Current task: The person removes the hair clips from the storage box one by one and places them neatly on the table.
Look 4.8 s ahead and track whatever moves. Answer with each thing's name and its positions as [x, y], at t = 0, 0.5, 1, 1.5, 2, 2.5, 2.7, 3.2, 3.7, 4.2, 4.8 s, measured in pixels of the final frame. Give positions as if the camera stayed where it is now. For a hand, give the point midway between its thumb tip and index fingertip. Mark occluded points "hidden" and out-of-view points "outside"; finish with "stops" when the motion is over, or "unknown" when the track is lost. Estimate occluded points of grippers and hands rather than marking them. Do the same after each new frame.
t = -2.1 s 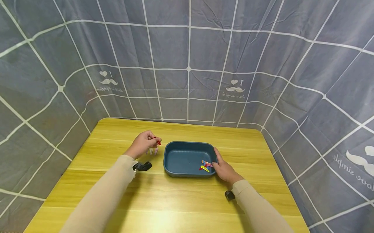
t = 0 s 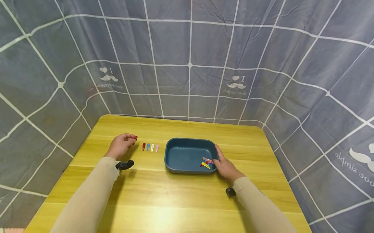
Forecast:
red hair clip: [135, 138] [138, 143] [139, 144] stops
left hand: [133, 139] [137, 144] stops

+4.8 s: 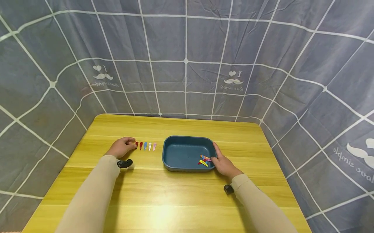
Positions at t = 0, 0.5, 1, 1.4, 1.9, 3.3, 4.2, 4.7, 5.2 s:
left hand: [134, 143] [149, 132] [177, 137] [188, 142] [193, 144] [206, 158] [204, 162] stops

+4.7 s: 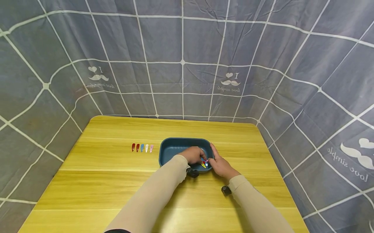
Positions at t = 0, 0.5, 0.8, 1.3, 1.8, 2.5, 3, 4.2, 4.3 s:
blue hair clip: [206, 164] [206, 163] [206, 162] [204, 158] [197, 146] [178, 136] [163, 134] [136, 132] [132, 132]
left hand: [202, 163] [202, 163] [202, 162] [201, 157] [195, 147] [176, 138] [160, 137] [135, 132] [131, 132]

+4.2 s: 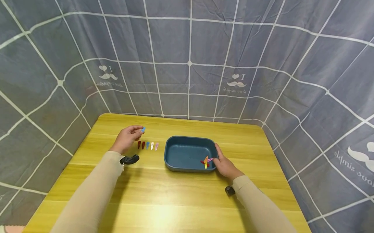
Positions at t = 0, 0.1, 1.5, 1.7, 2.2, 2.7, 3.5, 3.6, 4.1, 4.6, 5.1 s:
blue hair clip: [143, 130] [139, 130] [134, 142] stops
left hand: [141, 130] [137, 130] [133, 142] [133, 142] [133, 143] [132, 143] [133, 143] [133, 143] [133, 142] [139, 130] [164, 130]

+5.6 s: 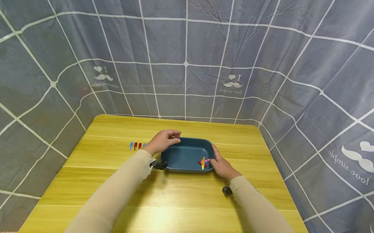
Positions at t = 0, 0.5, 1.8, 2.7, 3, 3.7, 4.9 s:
left hand: [179, 137] [189, 143] [201, 154] [205, 163] [205, 164] [203, 163] [201, 156]

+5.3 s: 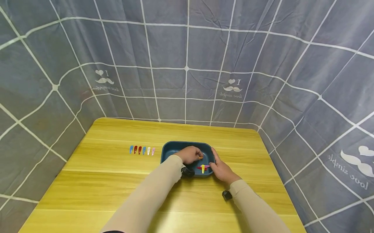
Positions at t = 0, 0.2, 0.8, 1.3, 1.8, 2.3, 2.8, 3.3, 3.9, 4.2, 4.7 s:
orange hair clip: [200, 157] [200, 154] [196, 147] [185, 144] [165, 144] [149, 142] [139, 140] [130, 140] [125, 141] [126, 143] [126, 146]
left hand: [200, 158] [199, 154] [195, 147] [182, 144] [162, 141] [144, 139] [134, 138] [128, 138] [124, 140] [123, 141] [124, 145]

